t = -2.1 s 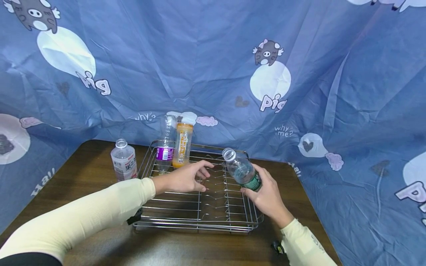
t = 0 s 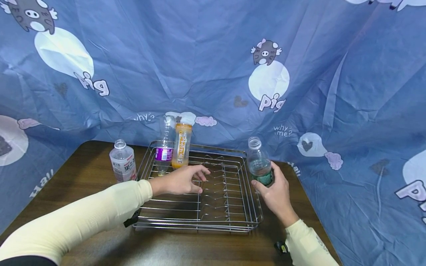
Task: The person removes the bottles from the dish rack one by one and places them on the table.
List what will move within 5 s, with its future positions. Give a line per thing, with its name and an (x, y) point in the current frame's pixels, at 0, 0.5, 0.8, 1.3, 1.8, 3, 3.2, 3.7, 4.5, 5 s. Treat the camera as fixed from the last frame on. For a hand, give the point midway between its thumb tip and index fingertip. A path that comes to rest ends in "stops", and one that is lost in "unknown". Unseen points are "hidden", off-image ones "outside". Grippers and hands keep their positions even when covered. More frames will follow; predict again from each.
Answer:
clear bottle with green label: (260, 166) (263, 165) (266, 166) (269, 167) (273, 169) (276, 174) (277, 175) (276, 178) (276, 181) (275, 182)
left hand: (205, 180) (204, 181) (203, 182) (203, 185) (202, 185) (200, 186) stops
right hand: (256, 169) (258, 169) (260, 169) (263, 170) (265, 172) (269, 177) (269, 178) (267, 181) (266, 184) (266, 186)

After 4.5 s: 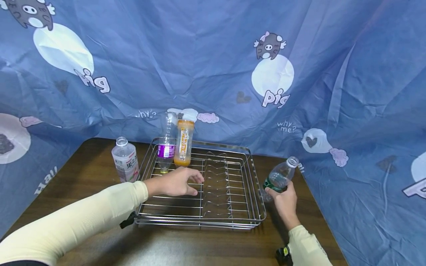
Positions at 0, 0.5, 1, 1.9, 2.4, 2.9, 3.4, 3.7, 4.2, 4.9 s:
clear bottle with green label: (279, 179) (278, 178) (278, 177) (275, 178) (270, 179) (255, 174) stops
left hand: (199, 185) (199, 185) (199, 186) (194, 188) (192, 187) (186, 177) (182, 178) (181, 180) (180, 182) (178, 183)
right hand: (269, 181) (269, 183) (269, 183) (269, 183) (275, 177) (285, 169) (288, 158) (281, 151) (269, 149) (256, 149)

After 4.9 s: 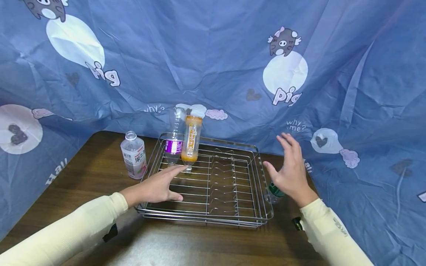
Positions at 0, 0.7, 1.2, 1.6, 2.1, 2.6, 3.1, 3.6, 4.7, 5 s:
right hand: (266, 148) (249, 149) (239, 151) (233, 152) (230, 149) (224, 149) (217, 151) (211, 153) (201, 153) (198, 151)

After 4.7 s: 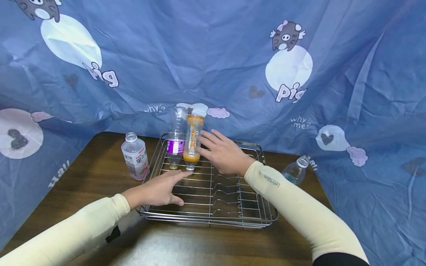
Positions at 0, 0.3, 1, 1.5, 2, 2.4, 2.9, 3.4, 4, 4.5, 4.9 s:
right hand: (203, 153) (200, 151) (198, 156) (196, 157) (195, 157) (195, 156) (193, 156) (191, 156) stops

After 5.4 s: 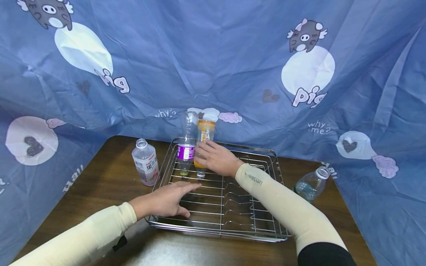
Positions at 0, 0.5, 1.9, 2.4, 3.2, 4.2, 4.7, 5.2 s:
clear bottle with orange label: (204, 146) (205, 146) (212, 149) (218, 146) (226, 146) (230, 147) (226, 152) (223, 154)
left hand: (195, 196) (195, 196) (197, 189) (197, 183) (197, 179) stops
right hand: (199, 159) (199, 157) (204, 155) (210, 154) (216, 151) (221, 150) (217, 154) (218, 153)

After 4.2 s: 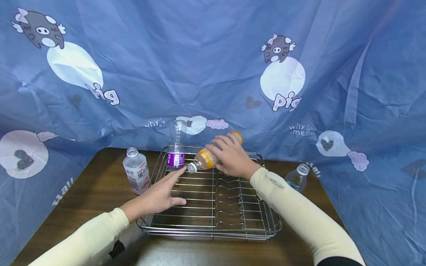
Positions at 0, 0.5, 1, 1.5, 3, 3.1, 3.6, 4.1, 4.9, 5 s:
clear bottle with orange label: (217, 151) (213, 156) (211, 157) stops

